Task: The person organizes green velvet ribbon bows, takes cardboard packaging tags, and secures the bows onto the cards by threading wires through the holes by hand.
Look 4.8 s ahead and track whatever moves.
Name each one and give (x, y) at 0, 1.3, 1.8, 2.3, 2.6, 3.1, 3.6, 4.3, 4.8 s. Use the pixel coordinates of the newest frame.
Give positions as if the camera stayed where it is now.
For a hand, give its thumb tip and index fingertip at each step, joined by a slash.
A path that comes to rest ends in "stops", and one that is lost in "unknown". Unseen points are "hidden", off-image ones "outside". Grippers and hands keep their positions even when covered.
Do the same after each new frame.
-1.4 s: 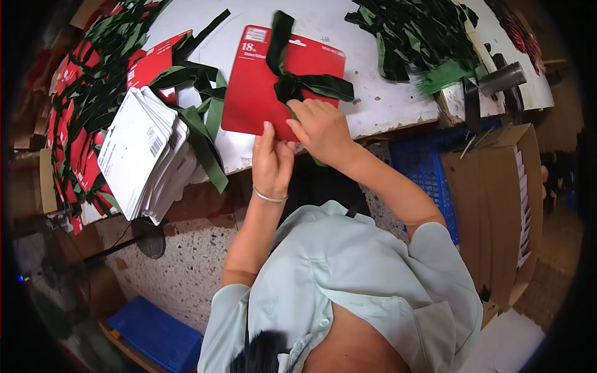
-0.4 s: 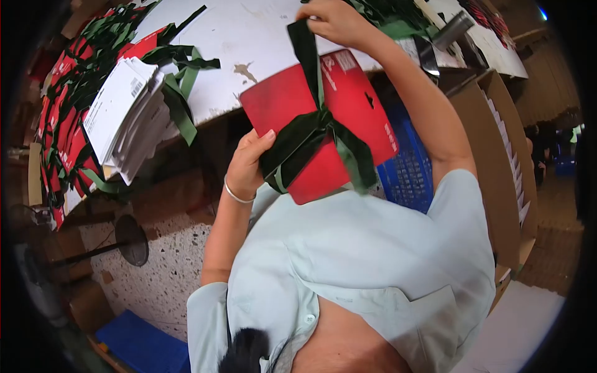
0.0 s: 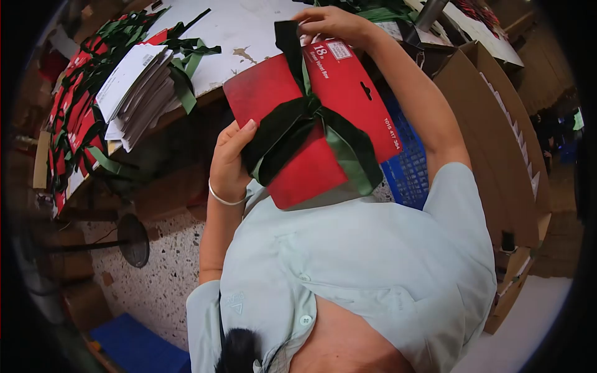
red card with green velvet bow: (312, 121) (245, 53) (251, 21) (171, 14) (164, 26) (140, 41) (148, 37) stops
left hand: (250, 120)/(267, 110) (230, 84)/(240, 75) (214, 104)/(218, 99) (94, 85)/(96, 80) (101, 54)/(103, 55) (108, 11)/(111, 10) unknown
right hand: (299, 28)/(290, 28) (286, 58)/(283, 54) (284, 26)/(283, 23) (187, 14)/(188, 15) (175, 33)/(183, 35) (153, 47)/(166, 43) (289, 9)/(289, 14) outside (338, 3)/(338, 5)

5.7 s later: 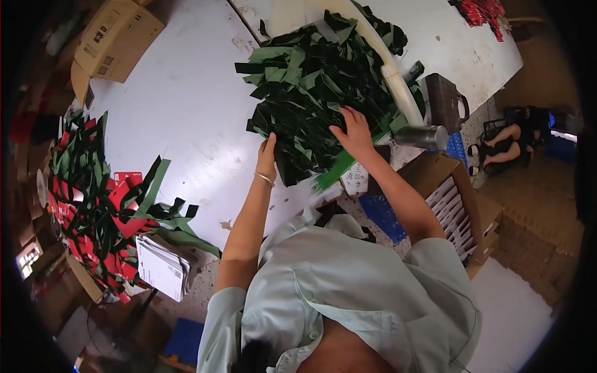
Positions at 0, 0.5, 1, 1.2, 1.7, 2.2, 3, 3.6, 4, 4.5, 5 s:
large bunch of green velvet bows: (298, 117) (291, 112) (263, 126) (263, 128) (258, 133) (255, 157) (273, 200) (229, 206) (229, 200) (215, 180) (215, 180)
left hand: (273, 134)/(279, 137) (268, 127)/(280, 120) (238, 153)/(252, 144) (239, 153)/(251, 144) (230, 165)/(246, 150) (266, 205)/(254, 179) (233, 325)/(228, 294) (224, 216)/(212, 202) (229, 207)/(217, 198) (280, 160)/(274, 150) (333, 61)/(329, 51)
right hand: (334, 127)/(342, 110) (306, 141)/(312, 114) (283, 161)/(281, 136) (276, 147)/(280, 122) (254, 165)/(262, 132) (284, 177)/(274, 171) (237, 205)/(239, 199) (233, 160)/(237, 157) (348, 110)/(349, 98) (365, 60)/(371, 55) (386, 63)/(388, 61)

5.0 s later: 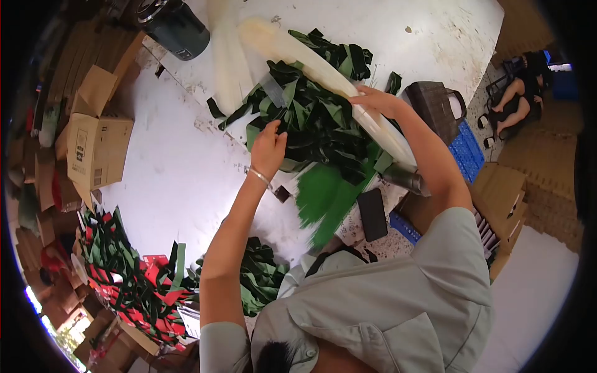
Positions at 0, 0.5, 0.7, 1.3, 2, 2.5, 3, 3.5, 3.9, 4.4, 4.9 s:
medium bunch of green velvet bows: (315, 126) (315, 126) (315, 126) (315, 126) (315, 126) (315, 126) (292, 129) (296, 120) (296, 120) (261, 149) (240, 183)
bundle of long cream plastic strips: (345, 91) (343, 83) (348, 62) (362, 52) (364, 61) (373, 88) stops
left hand: (285, 134)/(278, 123) (290, 105)/(275, 92) (291, 107)/(274, 95) (215, 101)/(215, 97) (296, 169)/(294, 163) (309, 166)/(312, 164) (298, 167)/(301, 163) (297, 153)/(300, 147) (305, 148)/(307, 144) (247, 167)/(258, 160) (246, 196)/(241, 183)
right hand: (350, 103)/(355, 91) (349, 100)/(349, 97) (360, 78)/(362, 78) (365, 58)/(373, 39) (354, 73)/(359, 55) (328, 161)/(319, 124) (327, 149)/(319, 123) (340, 91)/(337, 88) (336, 98)/(332, 96) (271, 209)/(263, 179) (257, 215)/(255, 199)

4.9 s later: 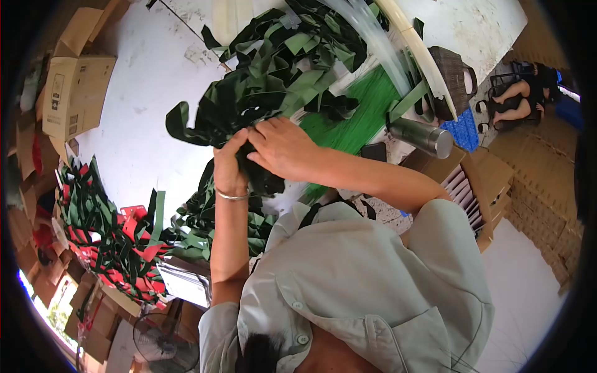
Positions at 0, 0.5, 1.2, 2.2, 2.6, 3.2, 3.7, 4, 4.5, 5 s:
medium bunch of green velvet bows: (238, 117) (147, 173) (177, 203) (224, 272) (230, 281) (235, 298) (258, 290) (266, 299) (256, 358) (229, 255)
left hand: (244, 132)/(239, 117) (113, 210)/(125, 197) (165, 233)/(167, 220) (222, 283)/(227, 274) (230, 297)/(238, 290) (224, 310)/(237, 293) (224, 314)/(239, 289) (247, 316)/(222, 289) (255, 349)/(252, 339) (218, 288)/(203, 283)
right hand: (255, 156)/(255, 136) (308, 115)/(307, 104) (298, 128)/(292, 113) (237, 274)/(228, 261) (242, 282)/(237, 268) (241, 315)/(226, 289) (255, 307)/(249, 294) (277, 329)/(260, 305) outside/(246, 363) (214, 264)/(215, 246)

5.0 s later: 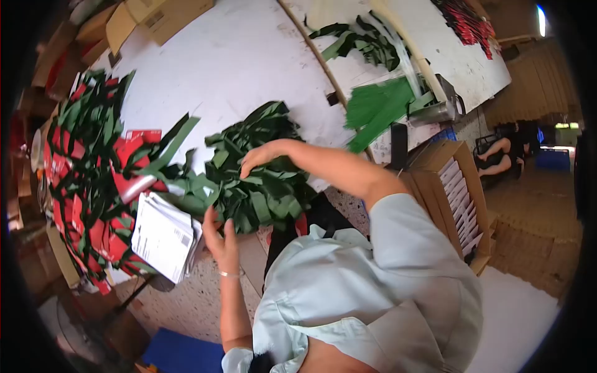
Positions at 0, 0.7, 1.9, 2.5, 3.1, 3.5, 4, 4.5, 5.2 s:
medium bunch of green velvet bows: (257, 186) (274, 172) hidden hidden hidden hidden hidden hidden hidden
stainless steel bottle: (432, 113) (432, 113) (440, 99) (440, 99) (434, 117) stops
single green velvet bow: hidden (431, 88) (431, 88) (431, 88) (431, 88) (431, 88) (433, 86) (435, 79) (457, 35)
left hand: (229, 222)/(212, 209) (256, 161)/(254, 149) (378, 64)/(374, 51) (369, 62)/(361, 52) (356, 79)/(348, 68) (345, 88)/(338, 79) (333, 89)/(327, 81) (333, 86)/(329, 79) (337, 76)/(332, 70)
right hand: (243, 180)/(241, 176) (390, 79)/(390, 80) (454, 84)/(465, 80) (446, 88)/(459, 82) (441, 114)/(457, 102) (441, 106)/(437, 105) (433, 86)/(432, 83) (433, 85)/(433, 84) (467, 47)/(462, 44)

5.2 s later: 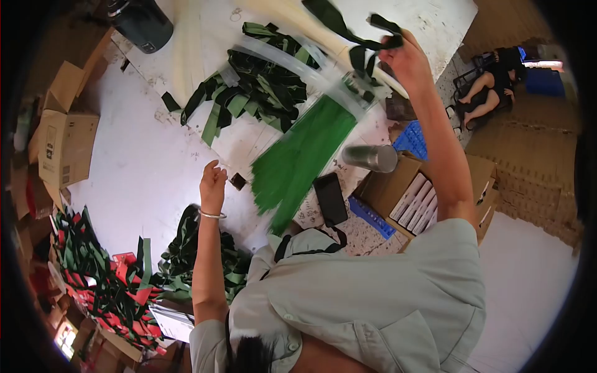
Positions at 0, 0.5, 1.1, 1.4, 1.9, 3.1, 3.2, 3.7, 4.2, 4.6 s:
single green velvet bow: (366, 42) (165, 168) (171, 265) (179, 240) (190, 193) (191, 196) (190, 201) (188, 217) (176, 237) (145, 280)
small bunch of green velvet bows: (266, 82) (266, 82) (266, 82) (266, 82) (261, 85) (253, 92) (246, 98) (238, 126) (198, 199) (173, 259)
left hand: (223, 172)/(217, 162) (190, 211)/(181, 189) (148, 282)/(153, 272) (157, 249)/(166, 244) (186, 188)/(193, 187) (183, 188)/(197, 182) (181, 192)/(196, 183) (179, 214)/(191, 202) (184, 242)/(192, 228) (140, 294)/(145, 285)
right hand: (401, 36)/(391, 32) (192, 77)/(175, 95) (207, 194)/(204, 186) (259, 81)/(265, 68) (264, 74)/(259, 74) (260, 72)/(252, 67) (256, 77)/(248, 74) (219, 93)/(204, 78) (199, 249)/(200, 239) (210, 173)/(210, 160)

